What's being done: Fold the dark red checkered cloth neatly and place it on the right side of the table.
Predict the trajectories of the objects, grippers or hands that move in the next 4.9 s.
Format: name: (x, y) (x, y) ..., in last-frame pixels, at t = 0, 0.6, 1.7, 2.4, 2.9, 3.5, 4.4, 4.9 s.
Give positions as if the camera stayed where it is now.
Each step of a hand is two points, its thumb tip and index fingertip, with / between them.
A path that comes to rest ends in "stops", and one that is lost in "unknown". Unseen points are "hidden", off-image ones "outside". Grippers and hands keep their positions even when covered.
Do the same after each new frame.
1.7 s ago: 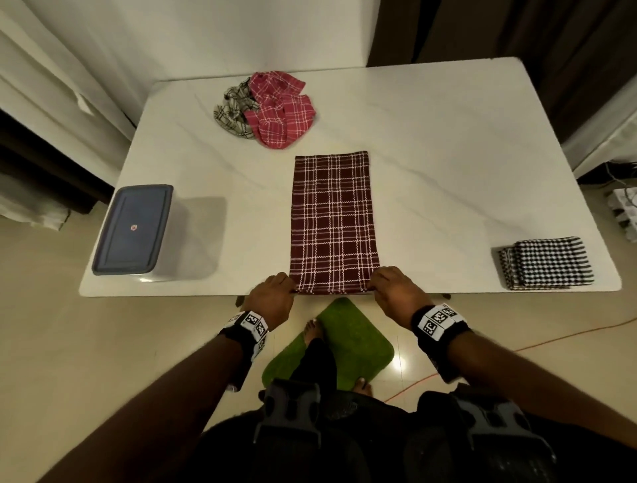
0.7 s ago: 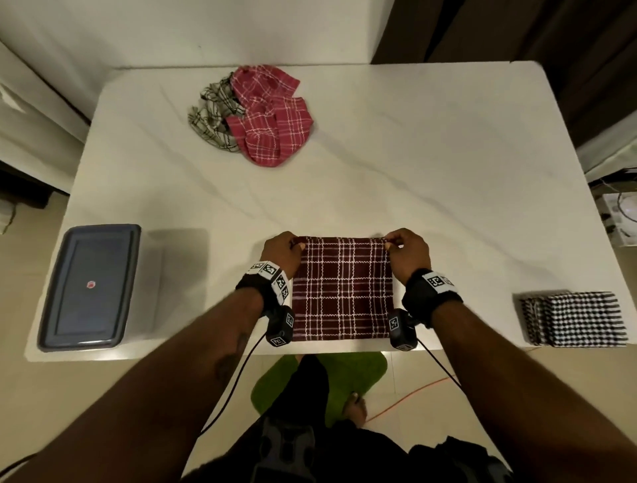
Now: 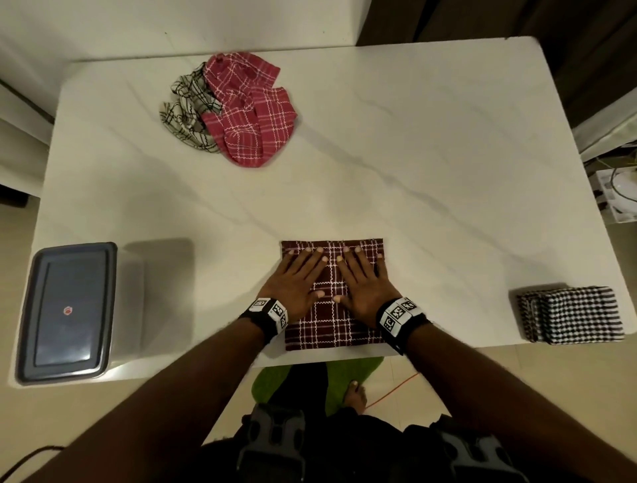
dark red checkered cloth: (332, 294) (338, 301) (351, 335) (346, 308) (345, 304) (346, 302) (344, 324) (343, 330)
left hand: (322, 289)/(320, 257) (315, 325)/(304, 290) (301, 369)/(310, 347) (298, 294)/(290, 300) (301, 288)/(286, 291) (329, 312)/(327, 292) (300, 312)/(315, 274) (333, 366)/(327, 329)
right hand: (334, 292)/(343, 256) (351, 324)/(356, 287) (398, 361)/(375, 341) (396, 293)/(397, 295) (393, 283)/(396, 289) (336, 325)/(343, 288) (365, 361)/(367, 335) (379, 366)/(355, 328)

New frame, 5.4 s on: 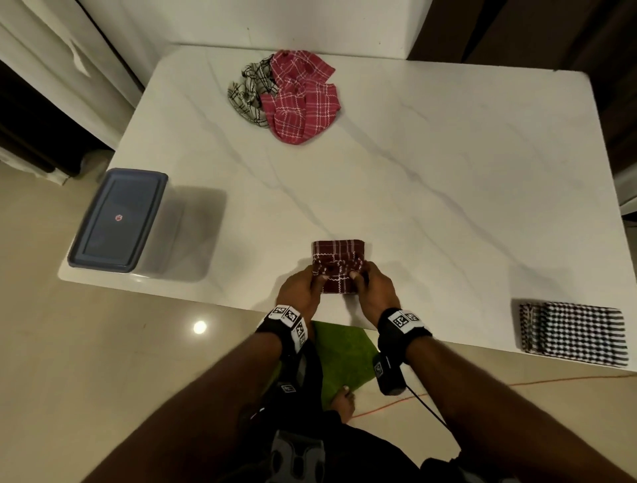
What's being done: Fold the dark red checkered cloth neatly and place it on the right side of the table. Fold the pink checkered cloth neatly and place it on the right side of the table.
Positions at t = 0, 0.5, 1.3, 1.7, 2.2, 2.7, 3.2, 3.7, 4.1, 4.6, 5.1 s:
dark red checkered cloth: (338, 266) (339, 265) (335, 256) (379, 267) (490, 320) stops
pink checkered cloth: (302, 98) (302, 98) (302, 98) (302, 98) (302, 98) (302, 98) (302, 98) (301, 91) (306, 112) (325, 170) (347, 230)
left hand: (323, 273)/(320, 273) (321, 253)/(314, 270) (316, 243)/(308, 264) (324, 262)/(330, 254) (374, 307)/(377, 264) (370, 300)/(374, 265) (287, 193)/(287, 186) (305, 142)/(309, 137) (300, 169)/(323, 174) (324, 206)/(323, 196) (226, 163)/(221, 164)
right hand: (354, 271)/(355, 273) (358, 249)/(361, 266) (311, 276)/(329, 247) (348, 286)/(362, 257) (464, 333)/(482, 307) (453, 329)/(476, 301) (329, 215)/(333, 191) (328, 213)/(328, 185) (325, 209)/(328, 187) (368, 205)/(362, 206) (452, 200)/(456, 202)

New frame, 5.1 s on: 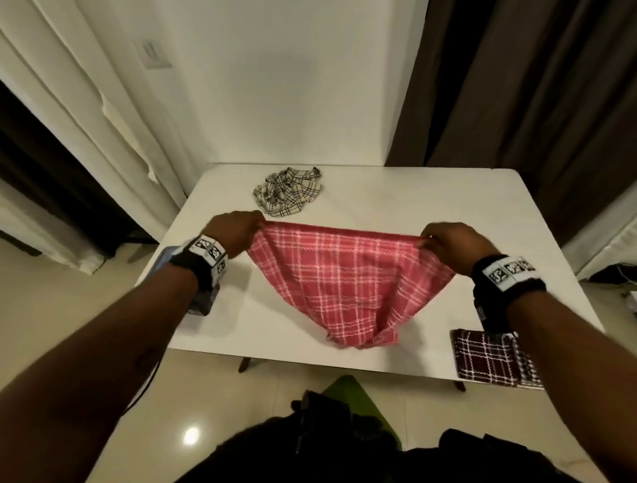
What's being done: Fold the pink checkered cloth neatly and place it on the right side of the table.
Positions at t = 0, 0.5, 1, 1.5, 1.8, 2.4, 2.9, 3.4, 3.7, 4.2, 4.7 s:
pink checkered cloth: (350, 279) (329, 143) (316, 227) (330, 312) (331, 303) (328, 302) (330, 299) (327, 300) (329, 296) (328, 297) (337, 283)
left hand: (268, 230)/(262, 232) (186, 75)/(201, 72) (211, 231)/(223, 230) (236, 305)/(240, 306) (252, 269)/(251, 272) (256, 264)/(261, 266) (309, 286)/(312, 270) (280, 286)/(269, 269) (304, 318)/(303, 294) (272, 307)/(263, 294) (303, 326)/(309, 319)
right hand: (419, 246)/(423, 248) (460, 66)/(451, 59) (434, 246)/(422, 240) (422, 306)/(419, 307) (409, 272)/(403, 271) (396, 262)/(393, 263) (313, 286)/(317, 267) (364, 282)/(385, 266) (314, 318)/(324, 294) (368, 314)/(385, 302) (334, 255)/(345, 242)

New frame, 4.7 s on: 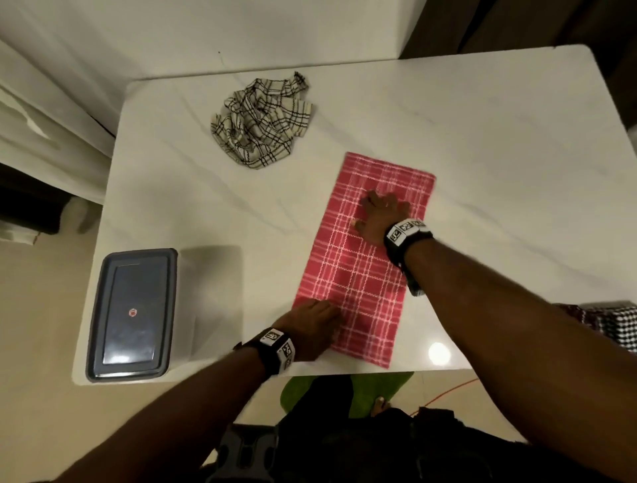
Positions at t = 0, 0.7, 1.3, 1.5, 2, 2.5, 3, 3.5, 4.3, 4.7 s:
pink checkered cloth: (362, 259) (371, 262) (385, 301) (394, 341) (373, 297) (365, 289) (360, 289) (363, 289) (369, 297) (378, 326)
left hand: (334, 336)/(337, 320) (333, 362)/(326, 344) (338, 388)/(338, 382) (338, 402)/(339, 403) (317, 264)/(314, 263) (314, 252)/(311, 253) (346, 282)/(346, 253) (358, 308)/(350, 276) (353, 349)/(337, 314) (337, 384)/(340, 349)
right hand: (355, 223)/(364, 198) (415, 395)/(405, 350) (461, 378)/(452, 374) (476, 397)/(471, 400) (419, 252)/(416, 249) (408, 233)/(401, 234) (357, 281)/(359, 248) (365, 308)/(366, 272) (401, 343)/(402, 305) (441, 379)/(414, 340)

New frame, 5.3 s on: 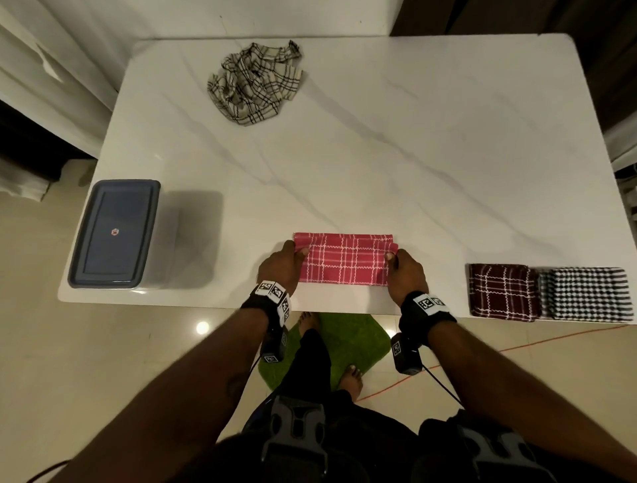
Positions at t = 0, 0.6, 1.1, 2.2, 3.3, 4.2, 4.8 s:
pink checkered cloth: (345, 259) (343, 262) (343, 261) (323, 269) (323, 250) (317, 252) (325, 251)
left hand: (304, 250)/(294, 253) (304, 249)/(292, 251) (312, 258)/(302, 240) (301, 304)/(317, 268) (304, 250)/(300, 260) (298, 237)/(292, 250) (310, 233)/(298, 250)
right hand: (389, 252)/(388, 265) (389, 246)/(394, 256) (365, 261)/(374, 241) (344, 325)/(341, 278) (337, 240)/(345, 251) (314, 261)/(324, 239) (340, 246)/(347, 247)

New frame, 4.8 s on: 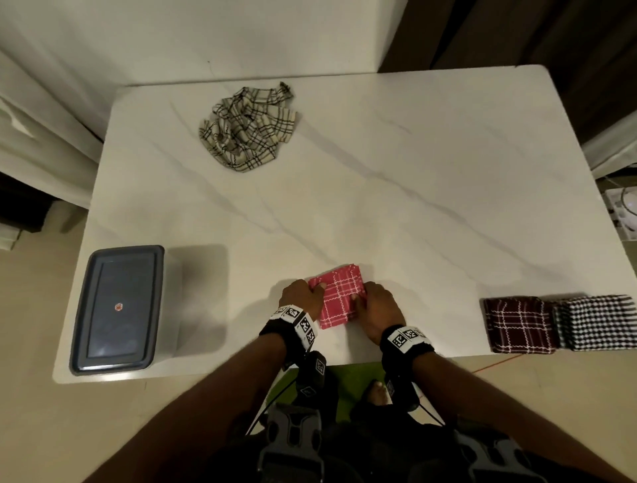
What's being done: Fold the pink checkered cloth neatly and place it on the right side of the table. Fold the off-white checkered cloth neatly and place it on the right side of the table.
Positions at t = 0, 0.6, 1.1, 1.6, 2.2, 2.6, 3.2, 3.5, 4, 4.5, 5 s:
pink checkered cloth: (337, 295) (414, 320) (521, 323) (516, 321) (525, 318) (531, 318) stops
off-white checkered cloth: (248, 127) (248, 127) (248, 127) (248, 127) (248, 127) (248, 127) (247, 123) (250, 127) (276, 167) (322, 151) (341, 42)
left hand: (324, 282)/(314, 300) (402, 315)/(412, 300) (517, 316)/(513, 309) (516, 309)/(509, 302) (494, 292)/(484, 308) (362, 255)/(367, 260) (258, 166)/(259, 156) (272, 169)/(272, 164) (318, 211)/(315, 214) (214, 95)/(211, 99) outside
right hand: (357, 294)/(362, 293) (435, 322)/(430, 315) (571, 330)/(561, 325) (544, 332)/(566, 312) (506, 327)/(521, 300) (410, 285)/(410, 255) (336, 249)/(321, 217) (336, 249)/(321, 217) (326, 218)/(320, 210) (412, 87)/(411, 88) outside

